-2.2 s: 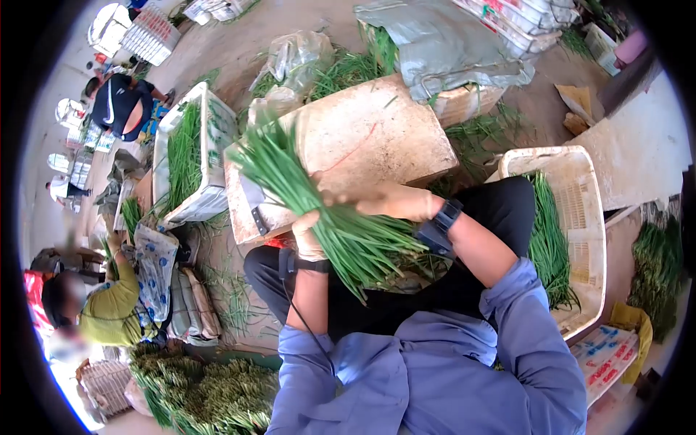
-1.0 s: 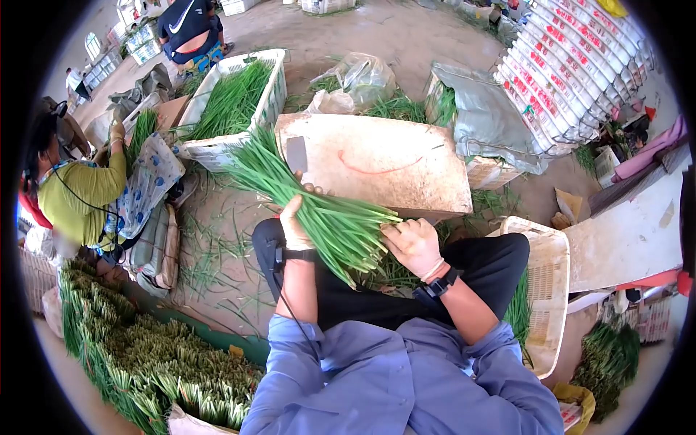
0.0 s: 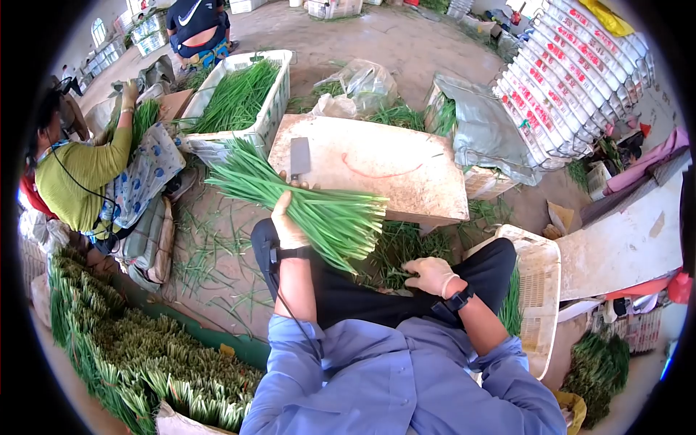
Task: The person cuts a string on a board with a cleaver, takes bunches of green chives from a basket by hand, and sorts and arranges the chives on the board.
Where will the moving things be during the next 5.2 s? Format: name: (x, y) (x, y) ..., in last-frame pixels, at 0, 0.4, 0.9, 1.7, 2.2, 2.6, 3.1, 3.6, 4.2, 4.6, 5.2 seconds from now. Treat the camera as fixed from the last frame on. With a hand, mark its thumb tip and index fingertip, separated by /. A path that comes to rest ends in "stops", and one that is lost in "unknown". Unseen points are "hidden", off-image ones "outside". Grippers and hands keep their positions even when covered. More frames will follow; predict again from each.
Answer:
bunch of green chives: (299, 204) (308, 210) (311, 210) (319, 208) (311, 206) (316, 208) (320, 207) (327, 207) (322, 207) (346, 199) (372, 215)
left hand: (289, 192)/(284, 173) (302, 195)/(297, 173) (298, 205)/(297, 172) (315, 205)/(310, 173) (301, 203)/(296, 175) (313, 204)/(305, 175) (312, 201)/(310, 172) (326, 203)/(325, 175) (321, 201)/(318, 177) (360, 204)/(357, 189) (369, 200)/(381, 185)
right hand: (406, 280)/(406, 267) (382, 250)/(381, 248) (389, 242)/(389, 232) (390, 227)/(393, 224) (397, 255)/(395, 247) (378, 250)/(382, 252) (387, 247)/(383, 225) (387, 239)/(394, 222) (415, 233)/(414, 224) (350, 244)/(361, 204) (379, 234)/(362, 230)

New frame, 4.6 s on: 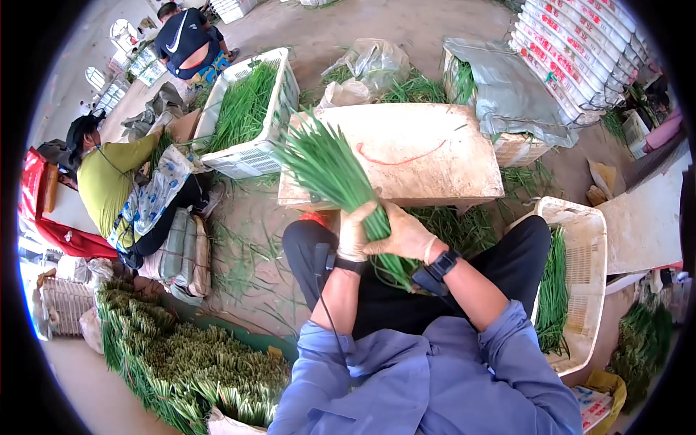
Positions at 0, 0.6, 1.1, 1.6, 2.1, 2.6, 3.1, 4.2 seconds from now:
bunch of green chives: (357, 200) (387, 214) (350, 209) (347, 210) (350, 211) (344, 208) (339, 207) (345, 212)
left hand: (373, 203)/(369, 186) (377, 200)/(394, 177) (341, 192)/(337, 178) (338, 191)/(340, 189) (347, 192)/(346, 188) (342, 190)/(343, 190) (334, 190)/(335, 189) (341, 193)/(344, 191)
right hand: (365, 250)/(374, 201) (396, 235)/(380, 230) (442, 225)/(442, 234) (431, 244)/(433, 243) (419, 254)/(418, 252) (405, 257)/(400, 246) (423, 272)/(431, 265) (416, 247)/(415, 241)

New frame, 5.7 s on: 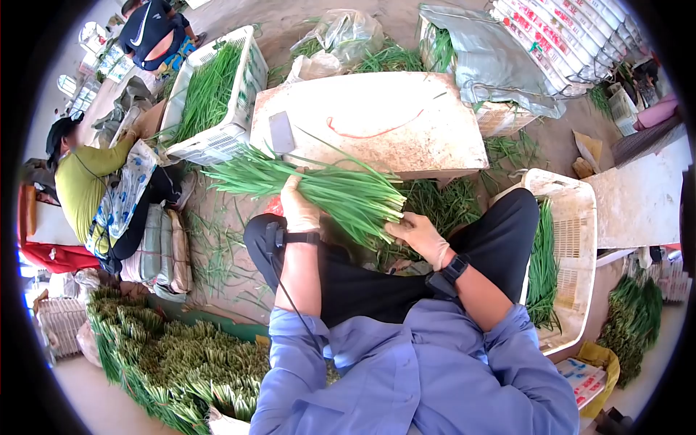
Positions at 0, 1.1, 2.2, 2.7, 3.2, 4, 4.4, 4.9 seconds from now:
bunch of green chives: (310, 187) (304, 190) (311, 186) (313, 186) (305, 189) (333, 179) (388, 166) (451, 178)
left hand: (297, 172)/(303, 166) (286, 176)/(292, 168) (294, 170)/(299, 165) (294, 171)/(300, 164) (279, 177)/(295, 168) (333, 168)/(334, 163) (367, 167)/(370, 144) (378, 168)/(385, 167)
right hand: (387, 227)/(391, 230) (444, 225)/(445, 228) (382, 210)/(383, 205) (388, 203)/(390, 199) (430, 228)/(433, 210) (374, 214)/(384, 168) (374, 205)/(377, 180) (458, 175)/(436, 164)

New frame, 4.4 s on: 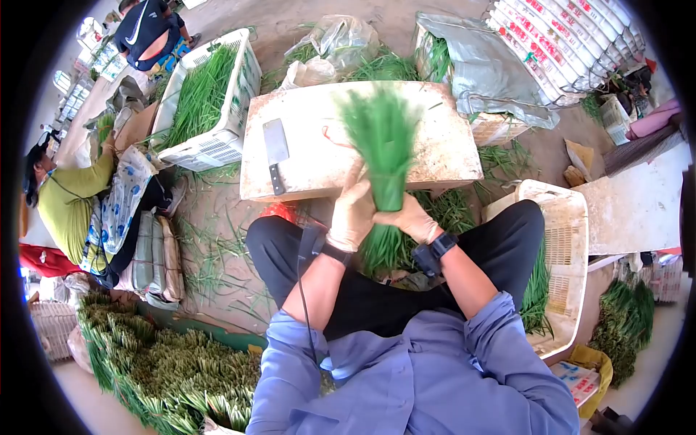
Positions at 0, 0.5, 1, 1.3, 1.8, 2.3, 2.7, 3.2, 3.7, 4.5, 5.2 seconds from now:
bunch of green chives: (386, 179) (448, 192) (443, 167) (407, 160) (400, 156) stops
left hand: (367, 182)/(370, 158) (376, 182)/(382, 180) (425, 215)/(425, 197) (392, 186)/(404, 195) (393, 195)/(399, 198) (399, 200)/(400, 196) (399, 214)/(400, 200) (394, 197)/(398, 196) (392, 197)/(397, 197) (395, 199)/(399, 199) (412, 193)/(402, 188)
right hand: (372, 219)/(374, 194) (456, 190)/(433, 178) (435, 166)/(427, 165) (420, 154)/(418, 162) (427, 165)/(423, 162) (408, 195)/(423, 176) (409, 193)/(415, 178) (411, 182)/(419, 167) (405, 187)/(412, 185) (398, 210)/(403, 209) (425, 191)/(420, 194)

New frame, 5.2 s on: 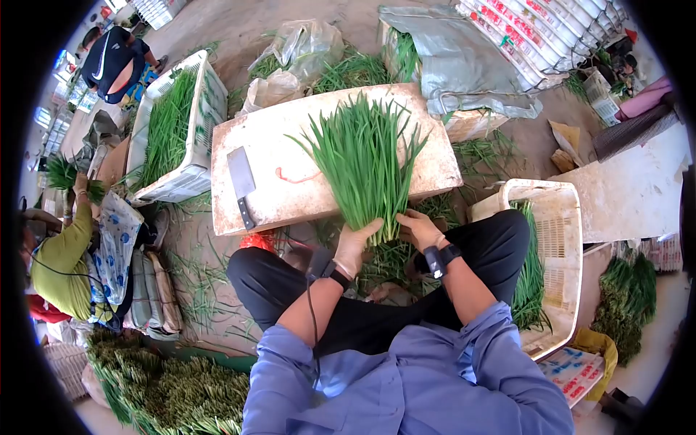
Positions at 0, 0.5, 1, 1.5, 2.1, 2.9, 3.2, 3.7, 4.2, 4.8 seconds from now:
bunch of green chives: (367, 174) (366, 173) (369, 171) (394, 166) (416, 163) (351, 168) (335, 148) (401, 159) (414, 135) (421, 128)
left hand: (380, 219)/(372, 210) (367, 220)/(379, 217) (370, 214)/(377, 211) (394, 237)/(382, 201) (322, 194)/(317, 184) (367, 197)/(366, 177) (367, 180)/(357, 159) (359, 145)/(375, 140) (413, 187)/(393, 124) (345, 178)/(325, 150)
right hand: (397, 210)/(393, 212) (393, 217)/(389, 214) (385, 202)/(378, 202) (377, 219)/(373, 210) (427, 202)/(405, 194) (379, 254)/(385, 213) (364, 231)/(372, 173) (402, 167)/(377, 158) (402, 159)/(379, 148) (422, 139)/(399, 128)

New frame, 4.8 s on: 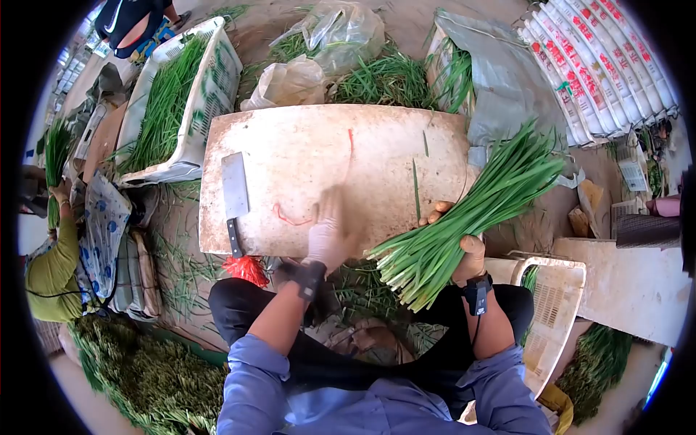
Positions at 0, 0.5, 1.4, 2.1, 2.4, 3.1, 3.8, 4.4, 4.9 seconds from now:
bunch of green chives: (465, 215) (491, 216) (478, 220) (468, 216) (449, 203) (356, 167) (325, 179) stops
red string: (345, 179) (345, 179) (345, 179) (345, 179) (345, 179) (360, 189) (375, 199) (379, 193) (377, 186)
left hand: (356, 226)/(338, 189) (390, 264)/(398, 265) (373, 249)/(374, 248) (370, 259)/(371, 260) (353, 308)/(351, 303) (307, 227)/(296, 205) (292, 230)/(288, 207) (296, 220)/(288, 223) (282, 202)/(276, 182)
right hand: (464, 240)/(438, 205) (487, 234)/(462, 200) (479, 236)/(451, 203) (470, 231)/(447, 197) (443, 217)/(422, 193) (339, 203)/(351, 185) (384, 202)/(387, 188) (389, 196)/(395, 192) (379, 190)/(389, 188)

